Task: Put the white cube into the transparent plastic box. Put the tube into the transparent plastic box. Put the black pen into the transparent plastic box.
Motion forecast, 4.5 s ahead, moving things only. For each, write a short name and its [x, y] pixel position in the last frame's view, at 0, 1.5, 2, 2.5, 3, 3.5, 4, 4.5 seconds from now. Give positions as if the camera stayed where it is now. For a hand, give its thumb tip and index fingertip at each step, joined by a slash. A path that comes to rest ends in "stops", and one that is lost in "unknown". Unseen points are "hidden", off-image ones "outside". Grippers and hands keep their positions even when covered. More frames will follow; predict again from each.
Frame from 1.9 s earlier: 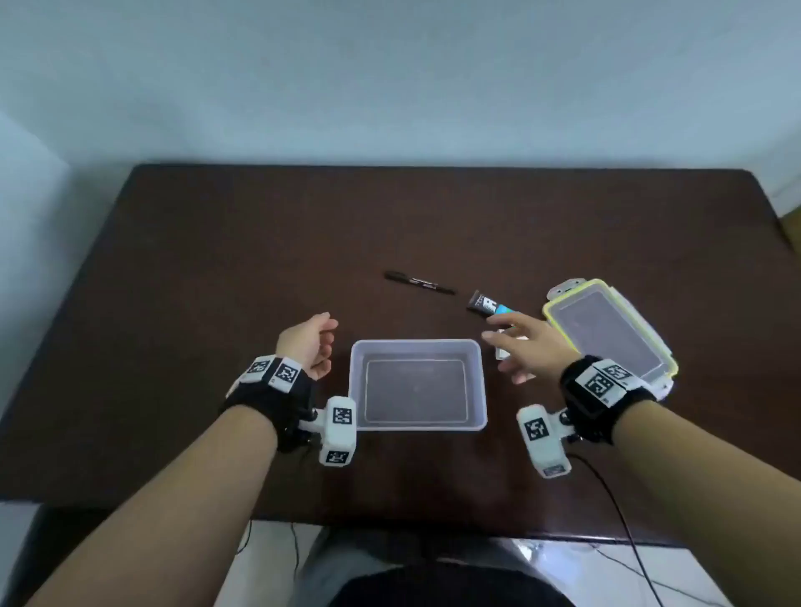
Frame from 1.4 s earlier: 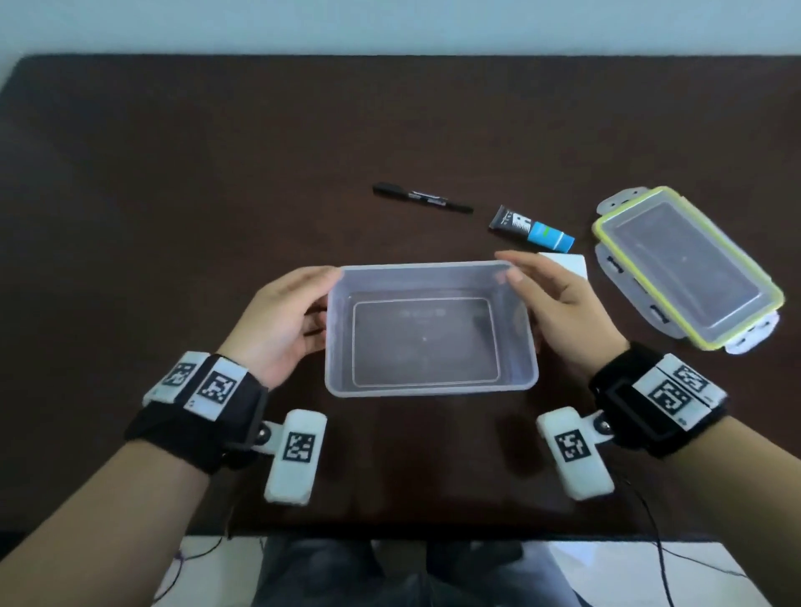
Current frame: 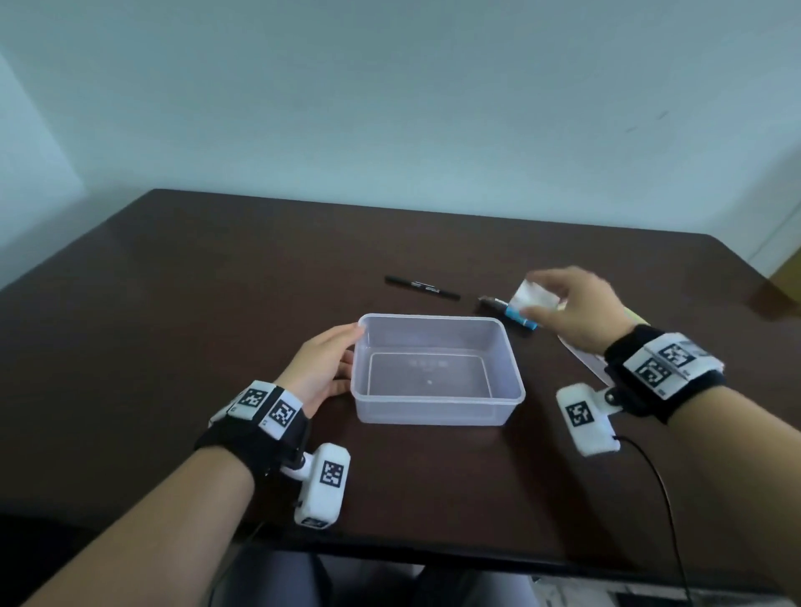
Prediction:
white cube: [533, 299] [397, 362] stops
black and blue tube: [508, 312] [500, 311] [500, 300] [433, 301] [412, 379] [415, 391] [428, 385] [428, 385]
left hand: [364, 326]/[375, 330] [348, 323]/[353, 339] [367, 329]/[368, 337] [361, 328]/[363, 331] stops
right hand: [520, 310]/[524, 278] [508, 327]/[515, 302] [509, 316]/[509, 299] [455, 321]/[446, 300] [436, 384]/[421, 375] [436, 391]/[424, 384] [439, 262]/[441, 256] [439, 299]/[438, 304]

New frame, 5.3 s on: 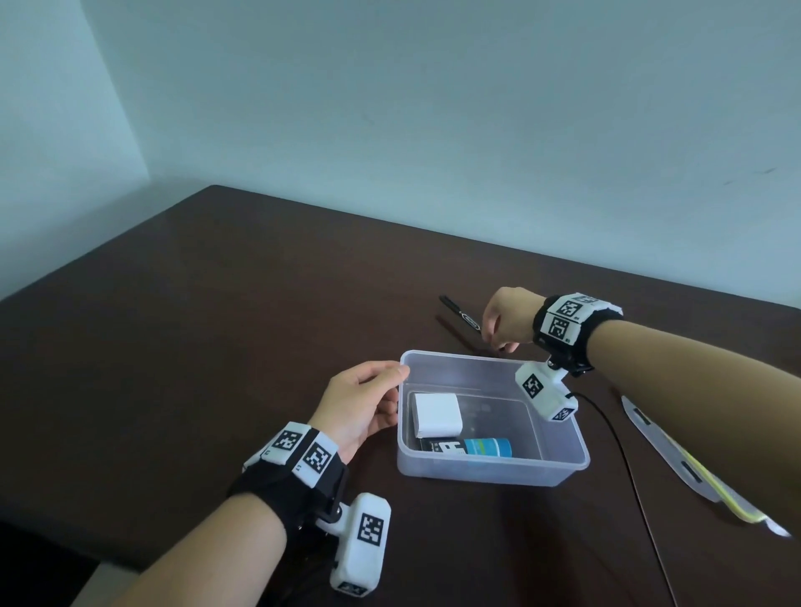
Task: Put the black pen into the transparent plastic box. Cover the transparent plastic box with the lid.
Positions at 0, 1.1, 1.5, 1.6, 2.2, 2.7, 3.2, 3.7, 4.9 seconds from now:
black pen: [469, 319] [509, 417] stops
clear lid with yellow rim: [703, 463] [703, 463] [703, 463] [703, 463] [728, 451] [725, 439] [548, 419] [530, 408] [529, 413]
left hand: [403, 368]/[409, 370] [403, 368]/[407, 376] [417, 384]/[414, 362] [421, 375]/[417, 355] [436, 371]/[434, 364] [435, 373]/[439, 360] [421, 342]/[431, 361] [423, 367]/[413, 343] [429, 367]/[425, 348]
right hand: [497, 343]/[489, 347] [519, 390]/[511, 396] [658, 392]/[660, 383] [678, 417]/[683, 397] [666, 472]/[707, 420] [667, 457]/[706, 403] [538, 469]/[522, 361] [570, 396]/[571, 361] [600, 398]/[588, 389]

